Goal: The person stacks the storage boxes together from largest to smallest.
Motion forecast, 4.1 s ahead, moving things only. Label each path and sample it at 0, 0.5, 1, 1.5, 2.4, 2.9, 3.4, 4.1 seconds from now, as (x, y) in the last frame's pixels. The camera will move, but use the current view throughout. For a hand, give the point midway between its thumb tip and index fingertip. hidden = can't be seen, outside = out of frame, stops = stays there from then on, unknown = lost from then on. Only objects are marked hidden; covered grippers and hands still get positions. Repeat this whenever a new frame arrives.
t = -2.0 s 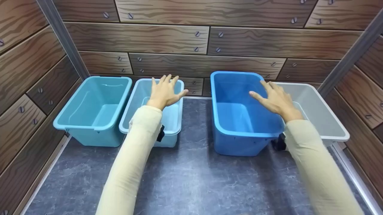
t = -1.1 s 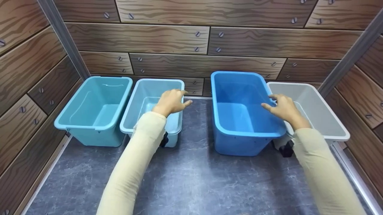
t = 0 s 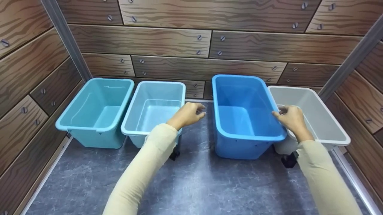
left hand: (211, 114) (215, 116) (220, 117) (222, 116) (223, 117) (223, 117) (220, 117) (215, 118)
right hand: (279, 113) (279, 115) (280, 117) (279, 117) (280, 117) (280, 117) (277, 118) (274, 119)

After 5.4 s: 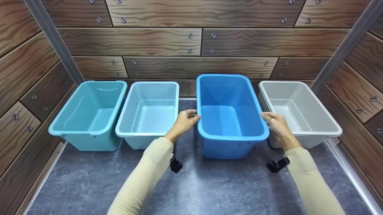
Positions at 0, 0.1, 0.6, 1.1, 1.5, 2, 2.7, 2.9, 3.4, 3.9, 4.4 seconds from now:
large blue storage box: (230, 115) (230, 115) (227, 115) (224, 116) (222, 117) (218, 117) (217, 118) (217, 118) (216, 120) stops
left hand: (205, 115) (204, 116) (201, 117) (198, 118) (196, 119) (192, 120) (191, 116) (191, 116) (190, 118) (189, 120) (189, 122)
right hand: (263, 116) (263, 116) (259, 117) (257, 118) (255, 119) (251, 120) (251, 117) (250, 117) (250, 120) (249, 122) (249, 124)

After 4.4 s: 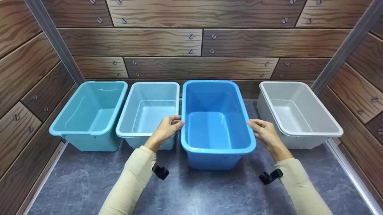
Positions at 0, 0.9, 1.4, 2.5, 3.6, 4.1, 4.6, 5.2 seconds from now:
left hand: (189, 122) (188, 126) (187, 128) (187, 130) (187, 130) (184, 128) stops
right hand: (250, 124) (250, 128) (251, 130) (252, 132) (258, 133) (275, 134) (292, 139) (306, 141)

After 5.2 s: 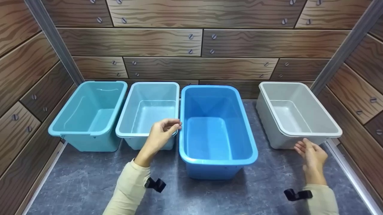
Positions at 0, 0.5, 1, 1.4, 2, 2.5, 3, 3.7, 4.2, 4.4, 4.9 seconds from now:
light gray storage box: (297, 114) (297, 114) (297, 114) (296, 114) (295, 114) (293, 115) (290, 116) (288, 116) stops
left hand: (186, 126) (189, 126) (195, 127) (200, 129) (206, 132) (208, 132) (216, 135) (225, 138) (235, 138) (242, 140) (247, 137)
right hand: (305, 141) (311, 139) (314, 138) (309, 136) (307, 136) (304, 137) (300, 137) (302, 136) (308, 137) stops

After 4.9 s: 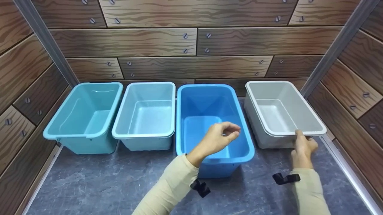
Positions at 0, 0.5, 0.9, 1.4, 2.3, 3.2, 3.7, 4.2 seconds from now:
left hand: (244, 135) (255, 135) (259, 137) (260, 136) (260, 134) stops
right hand: (302, 135) (302, 136) (301, 137) (298, 137) (298, 136) (305, 137) (310, 138) unknown

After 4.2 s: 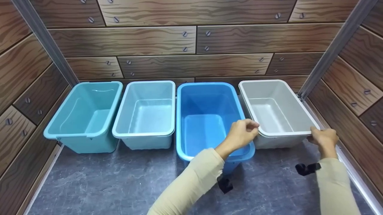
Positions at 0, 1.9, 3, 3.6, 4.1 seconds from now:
light gray storage box: (275, 112) (278, 110) (282, 107) stops
left hand: (262, 130) (258, 126) (257, 123) (261, 122) (263, 119)

